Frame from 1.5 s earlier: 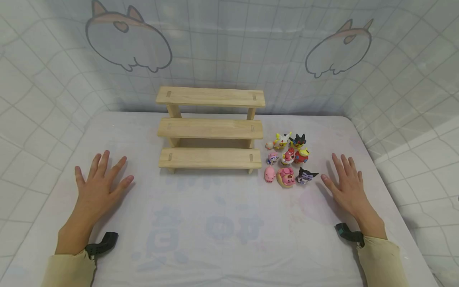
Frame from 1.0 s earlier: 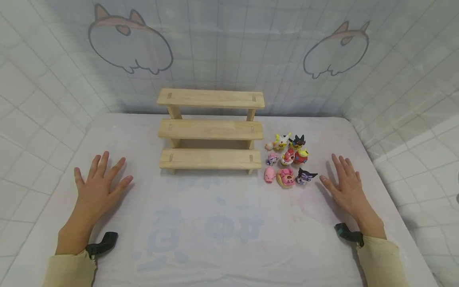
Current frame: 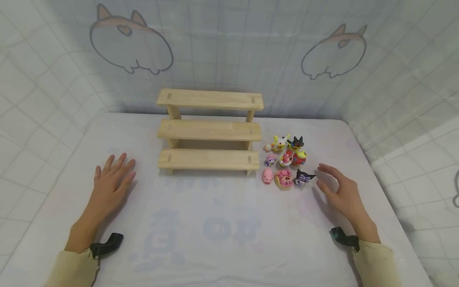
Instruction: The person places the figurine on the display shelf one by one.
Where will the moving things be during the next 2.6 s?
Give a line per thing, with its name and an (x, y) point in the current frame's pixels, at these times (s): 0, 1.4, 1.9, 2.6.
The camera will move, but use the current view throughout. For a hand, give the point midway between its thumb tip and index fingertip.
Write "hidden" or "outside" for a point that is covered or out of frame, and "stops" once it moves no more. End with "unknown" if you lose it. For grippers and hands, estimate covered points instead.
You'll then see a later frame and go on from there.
purple and black Kuromi figurine: (303, 179) (302, 177) (303, 169) (257, 132)
left hand: (124, 168) (151, 164) (151, 160) (152, 161)
right hand: (314, 175) (297, 179) (297, 171) (252, 135)

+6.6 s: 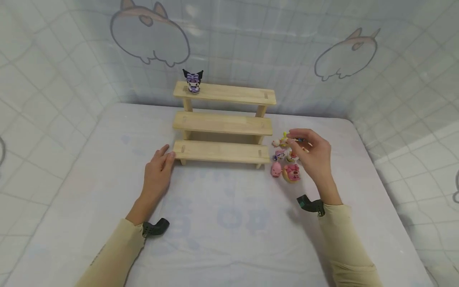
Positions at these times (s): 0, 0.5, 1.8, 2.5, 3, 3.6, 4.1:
green alien figurine in red outfit: (307, 154) (307, 154) (307, 152) (315, 149) (318, 141) (297, 129) (264, 105)
right hand: (284, 136) (311, 138) (300, 154) (307, 150) (310, 142) (288, 129) (258, 105)

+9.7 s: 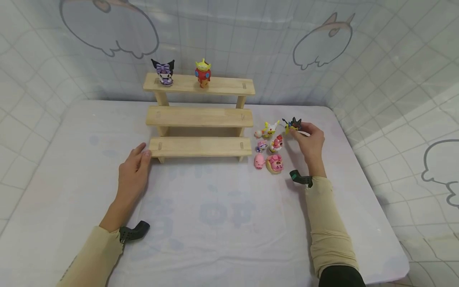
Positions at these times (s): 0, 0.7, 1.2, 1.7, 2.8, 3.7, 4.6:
Pikachu figurine with dark hood: (293, 125) (296, 119) (296, 113) (287, 105) (245, 84) (236, 78) (235, 77)
right hand: (289, 126) (291, 119) (291, 114) (282, 106) (240, 84) (230, 79) (260, 98)

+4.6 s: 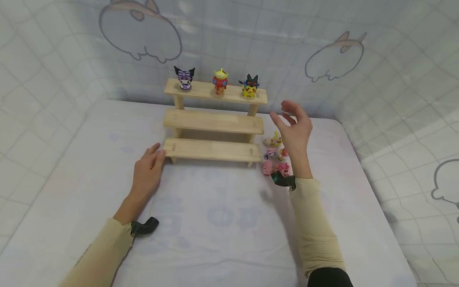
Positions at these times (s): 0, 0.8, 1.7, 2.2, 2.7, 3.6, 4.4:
pink bear figurine on tan base: (283, 169) (283, 169) (282, 170) (282, 171) (283, 174) (281, 163) (237, 137)
right hand: (273, 107) (294, 139) (279, 169) (277, 173) (278, 177) (276, 167) (232, 137)

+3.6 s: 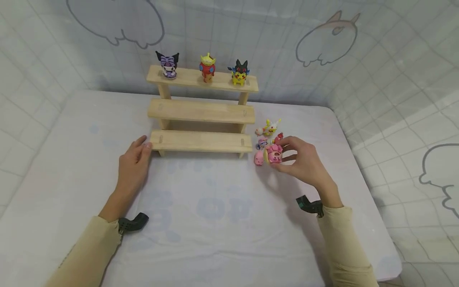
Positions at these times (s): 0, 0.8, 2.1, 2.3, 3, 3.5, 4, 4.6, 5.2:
pink bear figurine on tan base: (273, 155) (227, 128) (173, 109) (170, 108) stops
right hand: (268, 158) (221, 129) (166, 106) (164, 105) (170, 111) (197, 116) (247, 111) (281, 125) (271, 142)

